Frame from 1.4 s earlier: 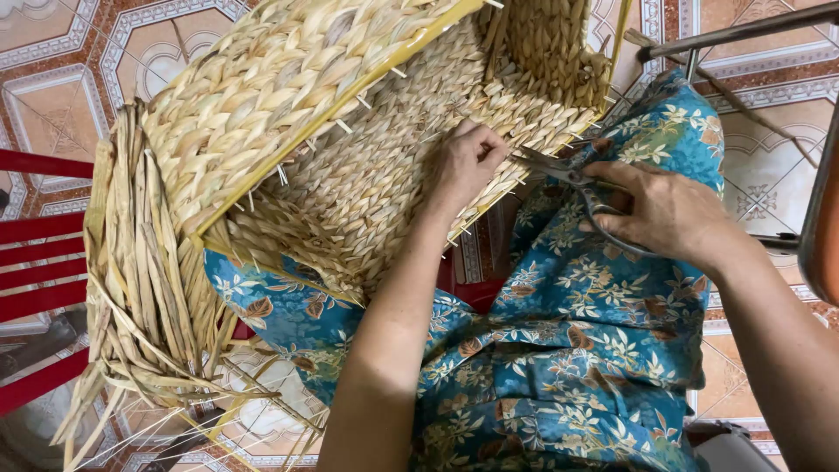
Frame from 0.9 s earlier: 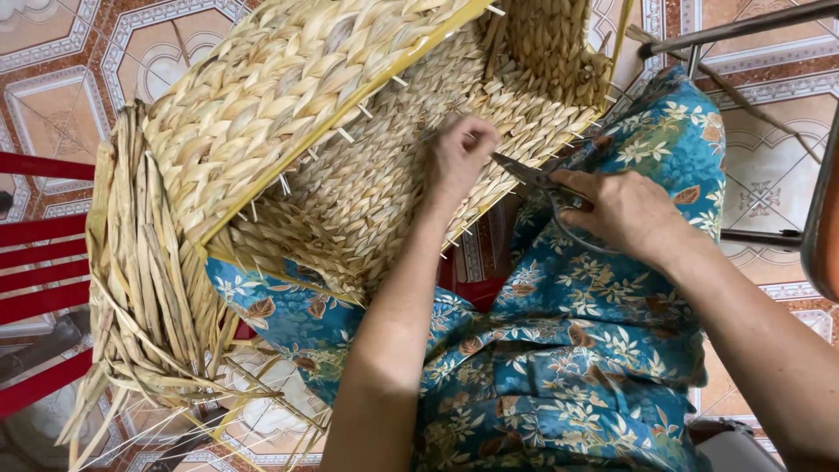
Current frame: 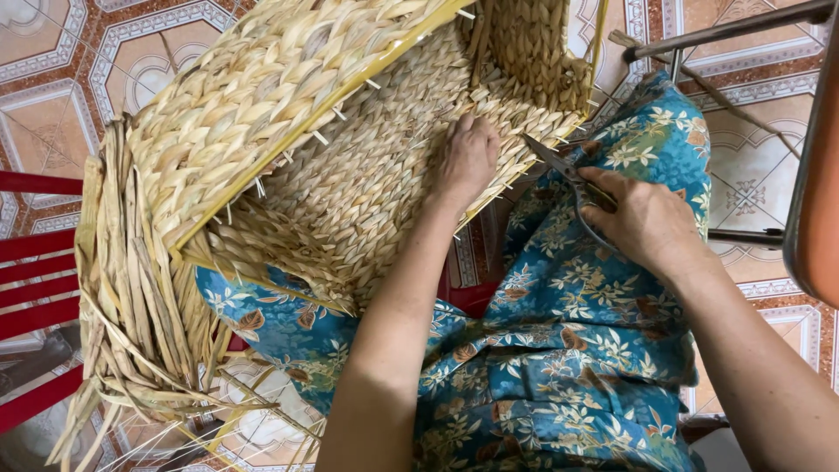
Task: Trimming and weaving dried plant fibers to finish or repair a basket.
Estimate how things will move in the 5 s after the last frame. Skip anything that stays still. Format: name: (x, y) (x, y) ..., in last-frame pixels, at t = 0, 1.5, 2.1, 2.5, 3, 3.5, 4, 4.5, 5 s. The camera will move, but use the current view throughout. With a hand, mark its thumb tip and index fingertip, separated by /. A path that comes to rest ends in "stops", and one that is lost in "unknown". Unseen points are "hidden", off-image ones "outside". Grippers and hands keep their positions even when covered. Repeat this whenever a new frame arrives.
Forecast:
metal scissors: (574, 177) (552, 160) (530, 196) (507, 189) (502, 190) stops
left hand: (493, 138)/(488, 144) (411, 132)/(421, 111) (365, 163)/(367, 151) (421, 162)/(416, 162) (416, 164)/(415, 169) (383, 164)/(389, 158) (433, 142)/(443, 143) (433, 132)/(431, 149) (422, 141)/(432, 146)
right hand: (586, 210)/(586, 169) (567, 196)/(564, 150) (552, 242)/(545, 185) (519, 224)/(524, 170) (517, 226)/(514, 179) (521, 229)/(516, 180) (523, 231)/(515, 183) stops

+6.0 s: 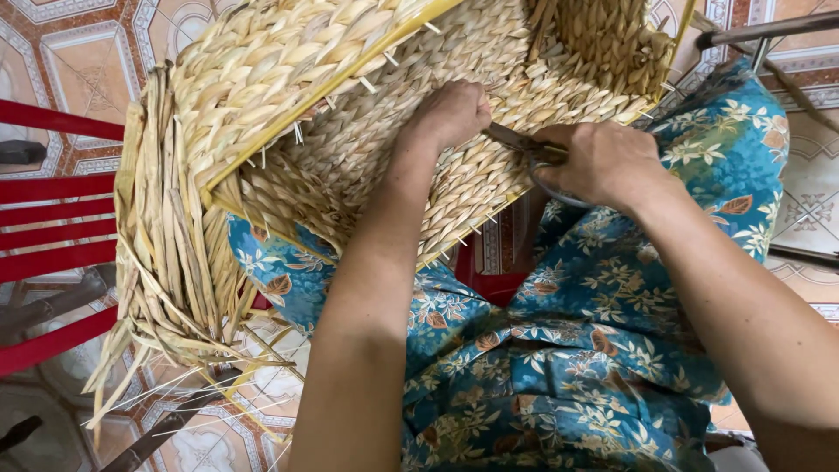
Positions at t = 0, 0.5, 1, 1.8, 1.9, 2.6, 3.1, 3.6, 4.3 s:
woven rectangular basket: (413, 108) (420, 111) (419, 107) (428, 98) stops
metal scissors: (528, 146) (534, 157) (529, 156) (508, 167) (507, 168) (493, 174) (518, 192) (495, 202) (477, 204)
left hand: (479, 116)/(476, 124) (438, 83)/(433, 76) (407, 119)/(411, 116) (414, 151)/(424, 141) (420, 162)/(434, 164) (426, 167)/(432, 159) (429, 186)/(435, 191) (432, 174)/(430, 178) (404, 169)/(402, 167)
right hand: (529, 179)/(536, 141) (544, 191)/(543, 149) (538, 188)/(537, 147) (524, 204)/(520, 157) (526, 202)/(519, 156) (508, 200)/(493, 157) (539, 236)/(529, 181) (505, 244)/(493, 187) (496, 238)/(479, 191)

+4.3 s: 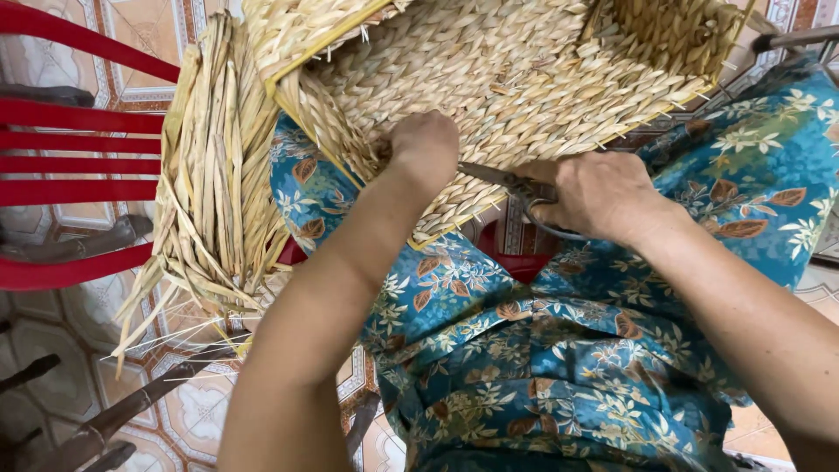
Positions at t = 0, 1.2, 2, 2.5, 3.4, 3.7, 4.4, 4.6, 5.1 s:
woven rectangular basket: (478, 76) (470, 74) (474, 69) (480, 67) (482, 66) (491, 62) (502, 43) (518, 23) (555, 2)
metal scissors: (515, 182) (490, 167) (471, 172) (490, 155) (479, 153) (481, 149) (595, 153) (478, 178) (522, 129)
left hand: (441, 143)/(439, 142) (433, 137)/(432, 131) (430, 135)/(427, 129) (420, 134)/(412, 130) (297, 35)/outside (305, 46)/(279, 1) outside outside outside
right hand: (531, 218)/(518, 170) (509, 204)/(530, 171) (481, 197)/(500, 168) (504, 192)/(539, 170) (483, 184)/(485, 136) (482, 193)/(491, 139) (564, 195)/(600, 143) (458, 231)/(481, 156) (510, 157)/(518, 101)

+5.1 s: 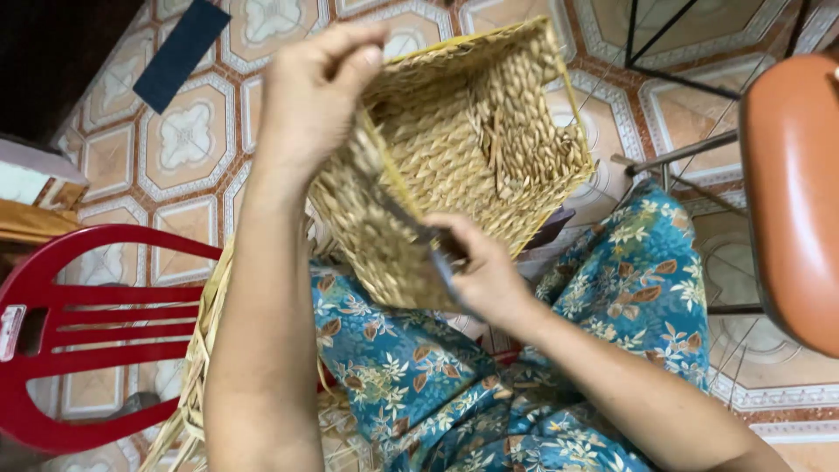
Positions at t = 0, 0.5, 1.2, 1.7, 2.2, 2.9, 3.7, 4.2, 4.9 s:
woven rectangular basket: (452, 164) (420, 136) (420, 77) (481, 140) (498, 142) (488, 115) (500, 156) (501, 174) (511, 182)
metal scissors: (430, 239) (451, 45) (562, 64) (611, 193) (631, 206) (451, 199) (480, 253) (529, 283) (548, 277)
left hand: (375, 66)/(379, 45) (349, 219)/(360, 201) (257, 227)/(282, 201) (313, 199)/(332, 188) (322, 205)/(332, 187) (329, 176)/(364, 157) (328, 181)/(352, 162) (329, 174)/(354, 153) (325, 171)/(352, 146)
right hand: (428, 257)/(421, 222) (449, 122)/(434, 79) (531, 88)/(511, 66) (602, 134)/(555, 123) (623, 137)/(576, 124) (472, 210)/(449, 163) (435, 271)/(453, 237) (546, 322)/(543, 270) (561, 315)/(561, 271)

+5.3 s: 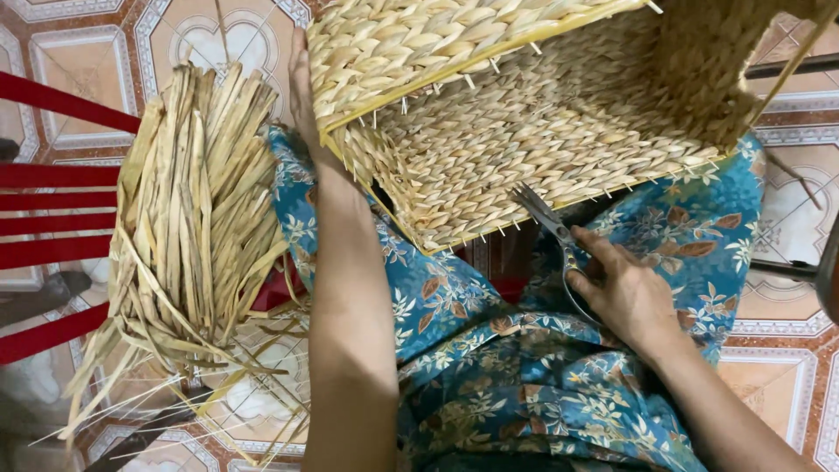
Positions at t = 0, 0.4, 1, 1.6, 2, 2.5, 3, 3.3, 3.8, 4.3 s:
woven rectangular basket: (537, 98) (529, 97) (528, 99) (545, 96) (521, 66) (509, 47) (521, 25) (565, 20) (619, 79) (634, 105)
metal scissors: (562, 233) (559, 231) (560, 229) (565, 226) (567, 227) (537, 175) (559, 153) (662, 133) outside outside
left hand: (298, 61)/(303, 22) (300, 60)/(296, 32) (282, 66)/(297, 44) (384, 66)/(383, 23) (339, 16)/outside (316, 25)/outside (360, 95)/(357, 73) (434, 42)/(442, 7) (587, 230)/(595, 206) (634, 268)/(660, 248)
right hand: (570, 277)/(579, 229) (566, 275)/(576, 225) (568, 273)/(577, 224) (576, 271)/(587, 219) (576, 271)/(587, 223) (547, 219)/(552, 164) (564, 201)/(573, 145) (654, 189)/(680, 131) (838, 228)/outside outside

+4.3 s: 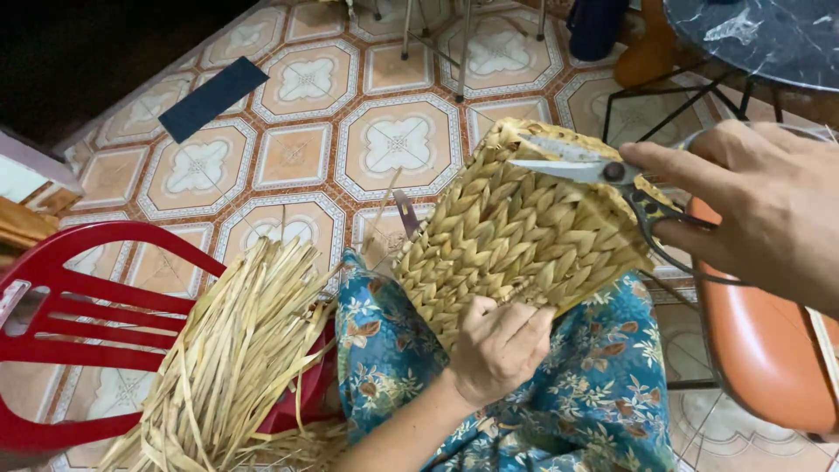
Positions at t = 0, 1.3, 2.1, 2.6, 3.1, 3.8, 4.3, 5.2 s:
woven rectangular basket: (524, 229) (502, 231) (497, 243) (500, 238) (500, 220) (494, 203) (529, 219) (522, 242)
metal scissors: (616, 173) hidden (826, 383) (825, 363) hidden hidden hidden (816, 349)
small dark purple stool: (529, 275) (529, 275) (529, 275) (529, 275) (529, 275) (512, 323) (506, 343) (514, 339)
left hand: (547, 327)/(553, 306) (432, 242)/(446, 231) (380, 248)/(381, 242) (467, 317)/(460, 289) (452, 256)/(457, 246) (451, 259)/(453, 250) (475, 283)/(480, 267) (408, 279)/(394, 227)
right hand: (664, 229)/(636, 150) (833, 297)/outside (807, 416)/(833, 400) (803, 396)/(822, 385) unknown

